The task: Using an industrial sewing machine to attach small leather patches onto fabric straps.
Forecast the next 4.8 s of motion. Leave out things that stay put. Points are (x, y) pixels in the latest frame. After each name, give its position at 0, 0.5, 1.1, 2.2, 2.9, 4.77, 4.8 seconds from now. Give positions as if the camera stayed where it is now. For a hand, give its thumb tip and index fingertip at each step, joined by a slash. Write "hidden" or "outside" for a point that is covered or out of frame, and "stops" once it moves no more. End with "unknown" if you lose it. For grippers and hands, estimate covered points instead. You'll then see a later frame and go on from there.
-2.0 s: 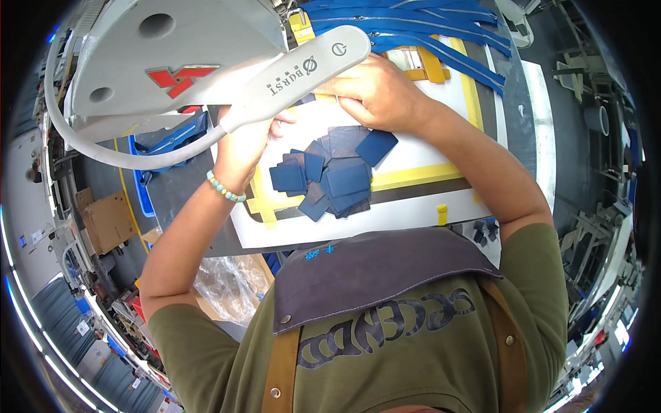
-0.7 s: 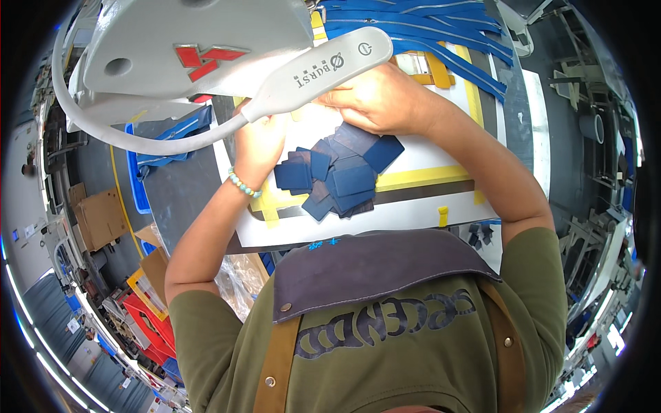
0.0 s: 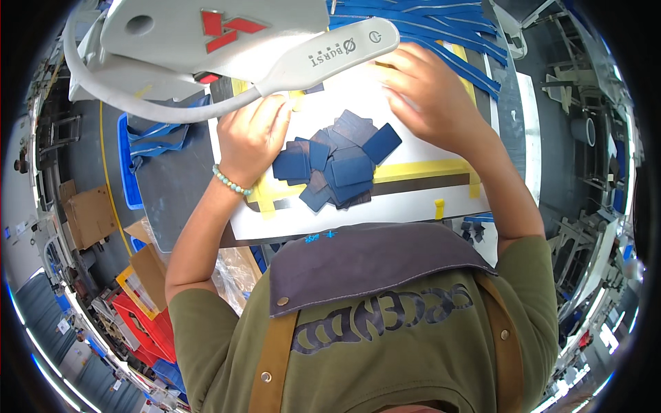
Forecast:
blue zipper strap: hidden hidden hidden hidden (453, 60) (448, 42) (443, 47)
small navy leather patch: (313, 89) (316, 87) (321, 86) (321, 89) (299, 80) (309, 83) (310, 82)
left hand: (277, 104)/(279, 96) (288, 111)/(304, 93) (301, 110)/(315, 93) (298, 111)/(314, 93) (291, 110)/(314, 87) (279, 104)/(294, 90) (277, 104)/(293, 90)
right hand: (388, 97)/(373, 81) (396, 155)/(386, 131) (353, 104)/(336, 86) (342, 100)/(332, 87) (428, 70)/(422, 60) (443, 61)/(426, 44) (432, 65)/(415, 48)

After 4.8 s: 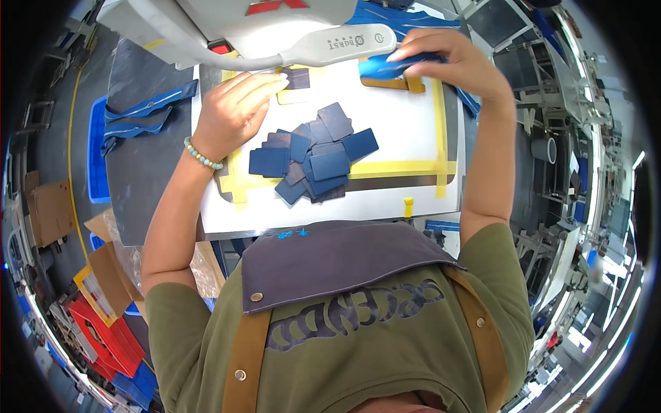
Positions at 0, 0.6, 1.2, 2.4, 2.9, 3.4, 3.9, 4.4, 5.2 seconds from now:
blue zipper strap: (421, 59) (425, 73) (427, 77) (421, 76) (421, 75) (401, 74) stops
left hand: (262, 97)/(280, 84) (271, 102)/(287, 88) (291, 112)/(297, 86) (285, 105)/(295, 85) (285, 107)/(294, 87) (268, 115)/(279, 87) (279, 116)/(292, 91) (283, 107)/(291, 89) (276, 114)/(292, 95)
right hand: (410, 73)/(396, 58) (334, 74)/(326, 65) (339, 71)/(330, 60) (355, 88)/(345, 83) (348, 87)/(337, 79) (317, 107)/(303, 90) (325, 101)/(315, 87) (321, 105)/(313, 91) (317, 105)/(314, 95)

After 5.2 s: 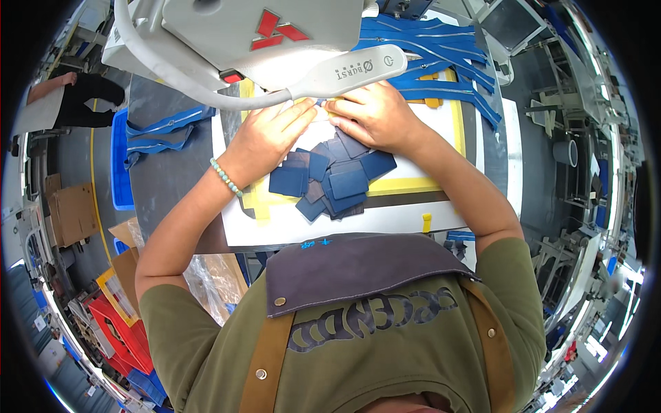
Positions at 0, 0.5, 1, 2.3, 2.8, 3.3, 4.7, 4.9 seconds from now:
blue zipper strap: (418, 90) (424, 89) (424, 89) (432, 92) (438, 92) (425, 90) (420, 94) (420, 94)
right hand: (338, 121)/(333, 111) (354, 114)/(342, 103) (347, 111)/(342, 97) (338, 92)/(340, 93) (338, 92)/(338, 92) (350, 102)/(348, 88) (356, 87)/(330, 83) (366, 97)/(343, 94)

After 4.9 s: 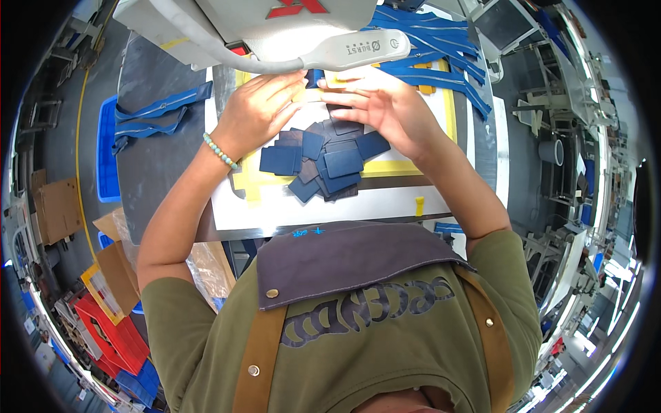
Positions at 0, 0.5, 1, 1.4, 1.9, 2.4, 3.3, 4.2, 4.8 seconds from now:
blue zipper strap: (415, 76) (430, 76) (419, 76) (414, 74) (411, 74) (412, 74) (424, 75) (427, 75) (448, 112)
left hand: (296, 102)/(301, 85) (292, 106)/(305, 87) (292, 106)/(305, 86) (300, 105)/(309, 88) (286, 107)/(308, 92) (288, 108)/(311, 91) (291, 106)/(307, 92) (269, 105)/(282, 81) (286, 119)/(298, 83)
right hand: (364, 80)/(340, 76) (374, 98)/(360, 87) (344, 99)/(329, 87) (335, 103)/(324, 90) (335, 103)/(330, 91) (351, 107)/(341, 94) (354, 107)/(340, 93) (355, 99)/(342, 83) (356, 100)/(357, 90)

